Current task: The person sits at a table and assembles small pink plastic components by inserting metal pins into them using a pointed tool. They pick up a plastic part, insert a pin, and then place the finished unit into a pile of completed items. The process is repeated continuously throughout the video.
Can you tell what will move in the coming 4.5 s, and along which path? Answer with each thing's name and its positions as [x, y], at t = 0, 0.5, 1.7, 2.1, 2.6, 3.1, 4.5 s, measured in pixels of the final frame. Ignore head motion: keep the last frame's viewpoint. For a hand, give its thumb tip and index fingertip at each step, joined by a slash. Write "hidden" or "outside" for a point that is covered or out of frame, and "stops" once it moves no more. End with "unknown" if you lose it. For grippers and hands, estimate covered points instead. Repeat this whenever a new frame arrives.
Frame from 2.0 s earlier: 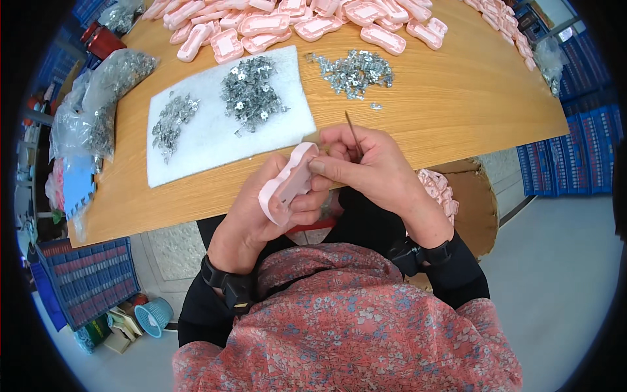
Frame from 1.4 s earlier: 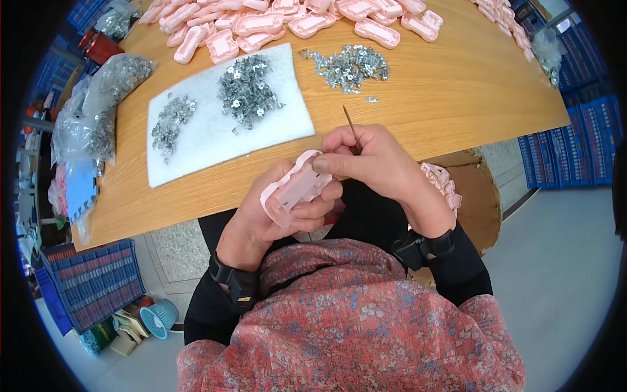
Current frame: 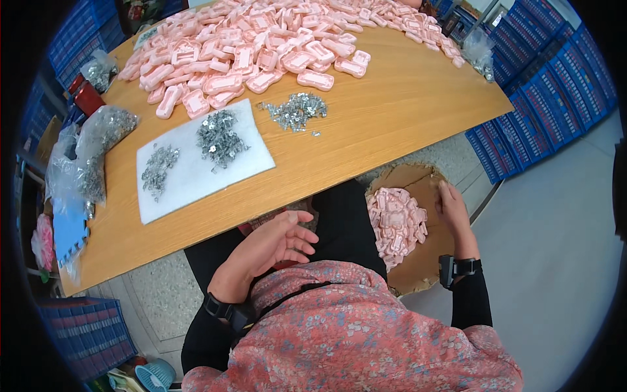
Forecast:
pink plastic casing: [315, 79] [319, 77] [278, 168] [277, 169] [278, 168] [279, 167] [280, 163]
pointed metal tool: [438, 191] [334, 78] [331, 126] [324, 120] [327, 100] [335, 106] [356, 181]
left hand: [294, 213]/[309, 221] [298, 206]/[309, 212] [277, 165]/[283, 152] [277, 168]/[283, 155] unknown
right hand: [440, 185]/[432, 188] [327, 89]/[333, 72] [331, 130]/[330, 126] [328, 125]/[326, 116] [331, 106]/[327, 98] [336, 109]/[331, 105] [346, 179]/[348, 171]

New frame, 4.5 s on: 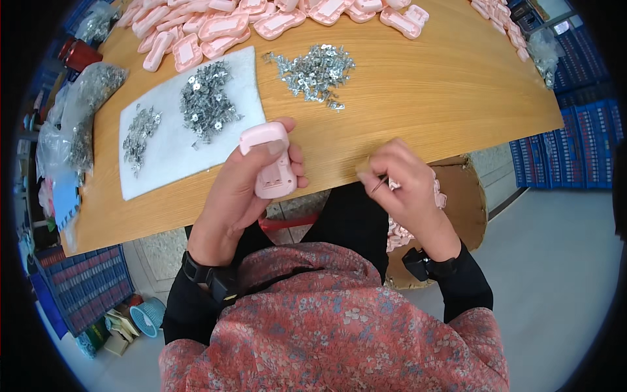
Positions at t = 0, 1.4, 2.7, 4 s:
pink plastic casing: [269, 160] [245, 195] [253, 193] [260, 180]
pointed metal tool: [378, 185] [280, 173] [307, 154] [304, 159]
small metal contact pin: hidden [245, 172] [273, 184] hidden
left hand: [278, 142]/[292, 124] [212, 154]/[262, 152] [235, 163]/[276, 156] [239, 152]/[271, 137]
right hand: [365, 178]/[371, 170] [253, 173]/[255, 166] [281, 181]/[277, 172] [278, 163]/[282, 155]

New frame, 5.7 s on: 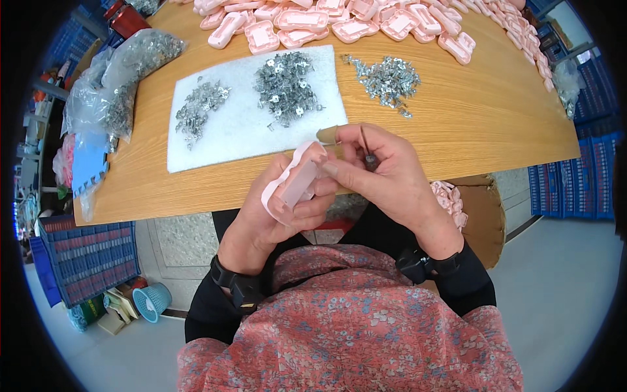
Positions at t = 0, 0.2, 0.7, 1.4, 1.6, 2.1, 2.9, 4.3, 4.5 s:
pink plastic casing: [294, 182] [295, 184] [308, 163] [322, 172] [322, 171] [280, 170] [284, 175] [221, 173] [223, 173]
pointed metal tool: [366, 148] [358, 146] [366, 141] [361, 141] [361, 140] [357, 137] [358, 129] [262, 130] [284, 116]
left hand: [290, 149]/[327, 157] [291, 151]/[326, 161] [308, 147]/[305, 129] [322, 160]/[319, 139] [319, 157]/[317, 137] [282, 146]/[312, 145] [278, 143]/[317, 153] [193, 153]/[229, 132] [191, 153]/[232, 133]
right hand: [330, 165]/[331, 145] [325, 170]/[324, 152] [341, 158]/[336, 138] [336, 163]/[332, 149] [334, 163]/[332, 154] [329, 161]/[323, 132] [326, 158]/[324, 136] [280, 123]/[284, 121] [272, 120]/[275, 119]

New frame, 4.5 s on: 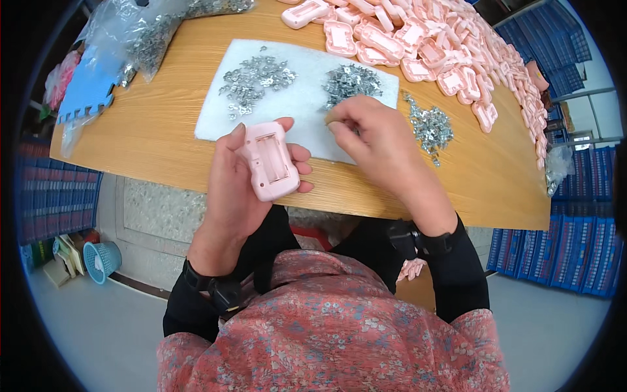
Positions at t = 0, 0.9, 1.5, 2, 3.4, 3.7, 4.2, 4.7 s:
pink plastic casing: [270, 161] [312, 180] [314, 181] [320, 183] [313, 189] [318, 187] [373, 187] [338, 185]
pointed metal tool: [353, 128] [360, 162] [334, 157] [353, 164] [378, 157] [392, 159] [414, 206] [458, 177]
small metal contact pin: hidden [323, 156] [318, 153] hidden [337, 171] [339, 167] [337, 185] [334, 204]
left hand: [242, 125]/[292, 122] [289, 137]/[338, 148] [296, 140]/[339, 153] [303, 141]/[343, 157] [322, 158]/[349, 169] [321, 158]/[353, 166] [339, 162]/[347, 125] [346, 154]/[362, 155]
right hand: [340, 128]/[342, 127] [333, 161]/[334, 157] [329, 165]/[338, 159] [340, 163]/[344, 149] [344, 176]/[339, 161] [358, 174]/[358, 154] [389, 209]/[391, 189] [445, 174]/[450, 168]

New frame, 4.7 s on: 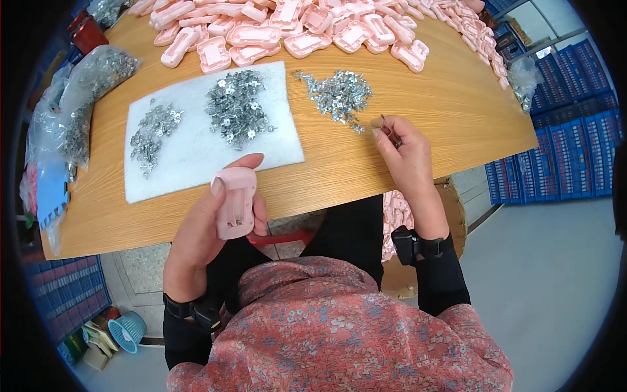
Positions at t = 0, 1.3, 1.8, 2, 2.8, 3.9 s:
pink plastic casing: [235, 202] [254, 174] [255, 175] [253, 172] [270, 195] [281, 208]
pointed metal tool: [391, 133] [326, 155] [324, 160] [320, 160] [291, 170] [321, 155]
small metal contact pin: hidden [289, 174] [288, 180] [285, 179] [270, 176] hidden
left hand: [216, 175]/[260, 160] [284, 188]/[275, 139] [284, 185]/[277, 140] [281, 183]/[273, 136] [244, 158]/[286, 155] [261, 171]/[279, 157]
right hand: [374, 136]/[378, 127] [296, 182]/[310, 175] [294, 182]/[303, 177] [295, 178]/[299, 174] [281, 174]/[284, 163] [288, 180]/[291, 172]

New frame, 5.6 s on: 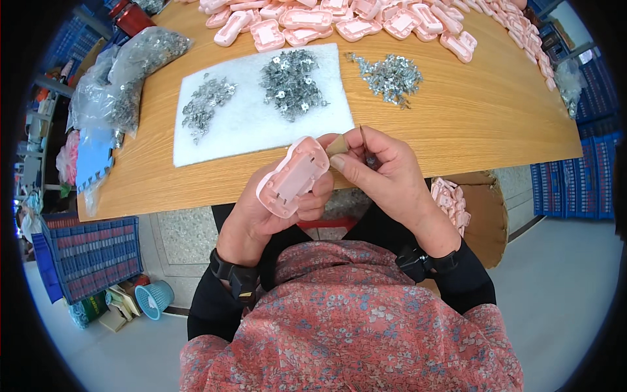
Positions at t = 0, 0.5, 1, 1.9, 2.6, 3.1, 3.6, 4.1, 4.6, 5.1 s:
pink plastic casing: [293, 176] [293, 175] [307, 180] hidden hidden hidden hidden hidden hidden hidden
pink plastic casing: [232, 28] [232, 28] [232, 28] [238, 21] [202, 47] [244, 150] [276, 146] [283, 147] [296, 161] [305, 166]
pointed metal tool: [366, 149] [352, 186] [376, 154] hidden [398, 122] [344, 94] [326, 132] [342, 111] [315, 128] [332, 117]
small metal contact pin: hidden hidden hidden hidden hidden [326, 104] [310, 145] [314, 128] [297, 133] hidden
left hand: [298, 152]/[335, 140] [300, 143]/[336, 140] [312, 152]/[353, 150] [241, 28]/[223, 13] [227, 47]/[227, 33] [258, 137]/[272, 117] [299, 143]/[305, 117] [277, 122]/[304, 113] [281, 127]/[324, 141] [292, 131]/[330, 139]
right hand: [336, 162]/[337, 154] [331, 186]/[328, 176] [343, 161]/[345, 155] [492, 203]/[493, 196] [379, 122]/[382, 114] [332, 111]/[336, 104] [316, 142]/[312, 129] [320, 129]/[321, 128] [309, 138]/[314, 130] [313, 139]/[318, 127]

